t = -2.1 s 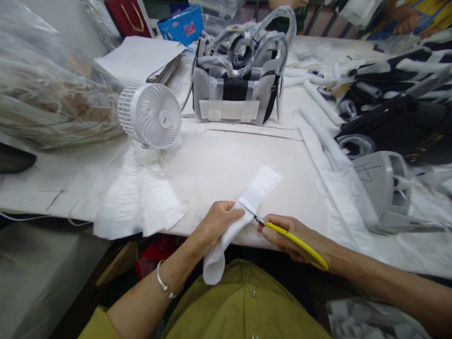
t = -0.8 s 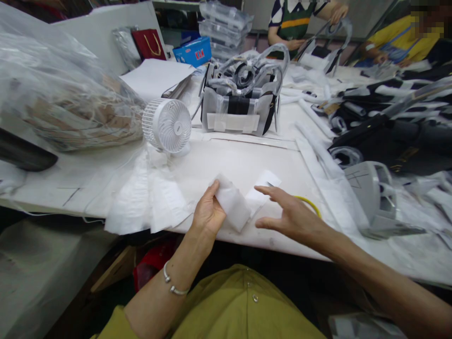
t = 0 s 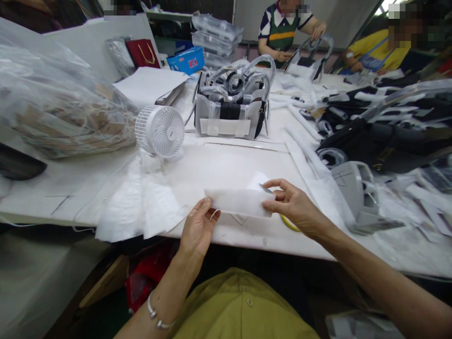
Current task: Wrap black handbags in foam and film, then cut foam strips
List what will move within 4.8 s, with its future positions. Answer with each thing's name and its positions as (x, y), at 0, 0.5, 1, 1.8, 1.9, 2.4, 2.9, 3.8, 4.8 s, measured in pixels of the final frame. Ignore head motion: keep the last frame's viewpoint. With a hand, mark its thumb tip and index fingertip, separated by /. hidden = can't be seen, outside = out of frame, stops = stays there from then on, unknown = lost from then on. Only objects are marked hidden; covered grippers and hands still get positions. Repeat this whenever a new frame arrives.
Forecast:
yellow-handled scissors: (286, 217) (286, 217) (286, 217) (286, 217) (286, 217) (286, 217) (283, 206) (307, 272) (307, 280)
folded white foam strip: (239, 202) (275, 228) (281, 192) (274, 131) (277, 143) (243, 231) (231, 248) (232, 254) (233, 256)
left hand: (212, 200)/(207, 200) (246, 233)/(241, 240) (258, 206)/(255, 213) (278, 151)/(266, 137) (278, 157)/(266, 128) (260, 205)/(257, 210) (242, 216)/(243, 220) (247, 228)/(249, 233) (255, 241)/(255, 244)
right hand: (263, 202)/(265, 190) (314, 221)/(309, 212) (310, 174)/(310, 173) (288, 117)/(284, 117) (290, 131)/(286, 131) (283, 195)/(280, 192) (296, 217)/(284, 195) (290, 257)/(267, 257) (288, 256)/(270, 268)

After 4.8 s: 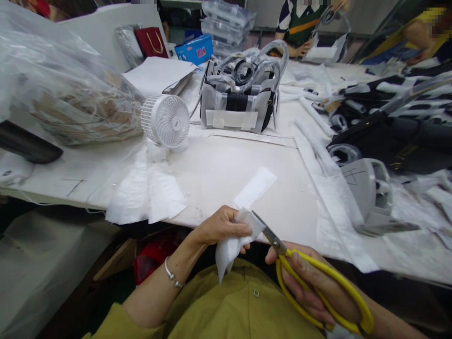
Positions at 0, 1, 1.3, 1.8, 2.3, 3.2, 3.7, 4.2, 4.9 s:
yellow-handled scissors: (304, 273) (288, 177) stops
folded white foam strip: (232, 245) (249, 201) (249, 195) (253, 195) (356, 235) hidden hidden hidden hidden
short white foam piece: (255, 188) (255, 188) (262, 180) (263, 190) (417, 248) hidden hidden hidden hidden
left hand: (254, 232)/(254, 235) (266, 186)/(259, 186) (261, 187)/(255, 175) (262, 187)/(256, 178) (372, 251)/(355, 247) (382, 280)/(375, 273) (159, 189)/(161, 187) (159, 159)/(150, 159) (154, 165)/(152, 151)
right hand: (286, 249)/(268, 259) (288, 178)/(295, 169) (262, 182)/(265, 166) (263, 185)/(263, 183) outside/(403, 225) unknown

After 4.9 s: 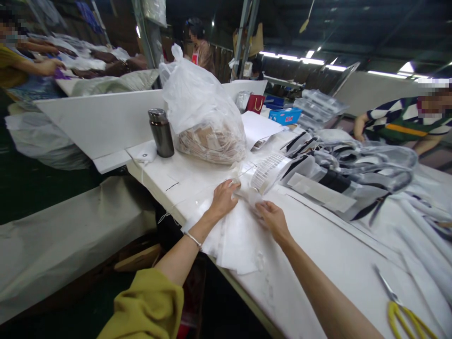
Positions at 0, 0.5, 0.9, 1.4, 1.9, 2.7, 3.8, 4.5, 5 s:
left hand: (235, 197)/(238, 185) (242, 193)/(240, 191) (237, 196)/(243, 186) (236, 197)/(244, 185) (235, 196)/(242, 181) (237, 195)/(237, 179) (231, 186)/(237, 175) outside unknown
right hand: (257, 204)/(255, 205) (265, 206)/(267, 203) (239, 200)/(242, 199) (240, 193)/(246, 194) (243, 196)/(247, 197) (240, 195)/(244, 199) outside/(447, 336) outside unknown

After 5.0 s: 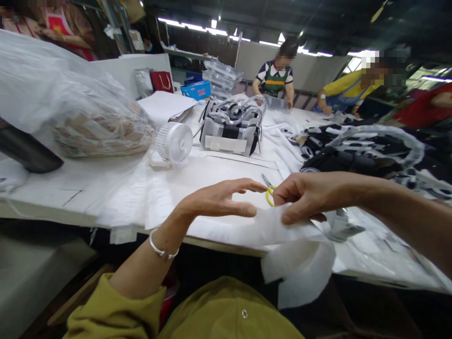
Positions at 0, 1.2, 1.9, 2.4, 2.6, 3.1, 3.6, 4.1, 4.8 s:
long white foam strips: (290, 231) (301, 209) (309, 234) (296, 229) (281, 227) (254, 204) (251, 212) (249, 208) (251, 208)
left hand: (259, 220)/(266, 200) (287, 203)/(280, 209) (300, 244)/(286, 237) (277, 231)/(273, 240) (261, 226)/(255, 227) (218, 187)/(216, 190) (208, 192)/(208, 193) (209, 190)/(207, 191) (211, 189)/(204, 189)
right hand: (288, 228)/(292, 221) (317, 193)/(312, 194) (345, 223)/(335, 220) (337, 223)/(324, 221) (314, 220)/(313, 228) (290, 221)/(287, 222) (292, 236)/(289, 233) (289, 231)/(287, 231) (294, 229)/(293, 228)

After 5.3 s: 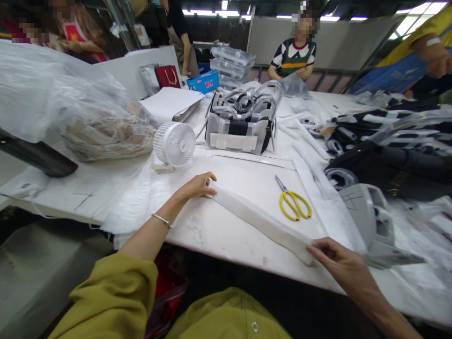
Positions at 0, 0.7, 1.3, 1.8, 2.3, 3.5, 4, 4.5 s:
yellow-handled scissors: (292, 201) (292, 201) (292, 201) (292, 201) (292, 201) (287, 195) (324, 239) (310, 247)
long white foam strips: (259, 218) (257, 243) (251, 261) (234, 251) (236, 247) stops
left hand: (215, 193)/(215, 185) (259, 294)/(283, 305) (246, 221)/(255, 223) (237, 231)/(246, 242) (239, 249)/(250, 258) (245, 251)/(251, 259) (248, 248)/(252, 257) (247, 245)/(253, 256)
right hand: (308, 249)/(312, 249) (292, 283)/(300, 294) (282, 327)/(284, 333) (258, 229)/(246, 241) (240, 222)/(230, 234) (294, 205)/(289, 187) (305, 234)/(303, 218) unknown

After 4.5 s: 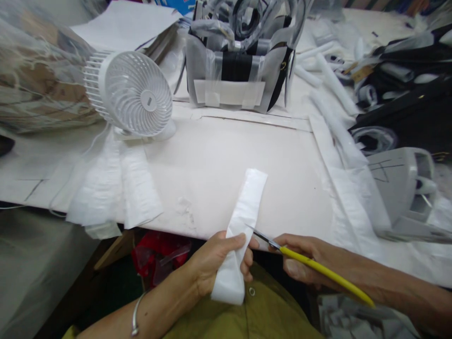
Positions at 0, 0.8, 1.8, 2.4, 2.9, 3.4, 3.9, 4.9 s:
yellow-handled scissors: (331, 234) (300, 255) (301, 250) (289, 241) (293, 239) (266, 226) (278, 178) (262, 170)
long white foam strips: (239, 235) (241, 237) (243, 237) (238, 236) (233, 240) (235, 259) (247, 232) (247, 218)
left hand: (249, 234)/(255, 245) (250, 233)/(259, 245) (253, 227)/(261, 243) (248, 226)/(257, 242) (243, 230)/(251, 247) (262, 246)/(264, 230) (255, 250)/(252, 248) (254, 231)/(251, 237)

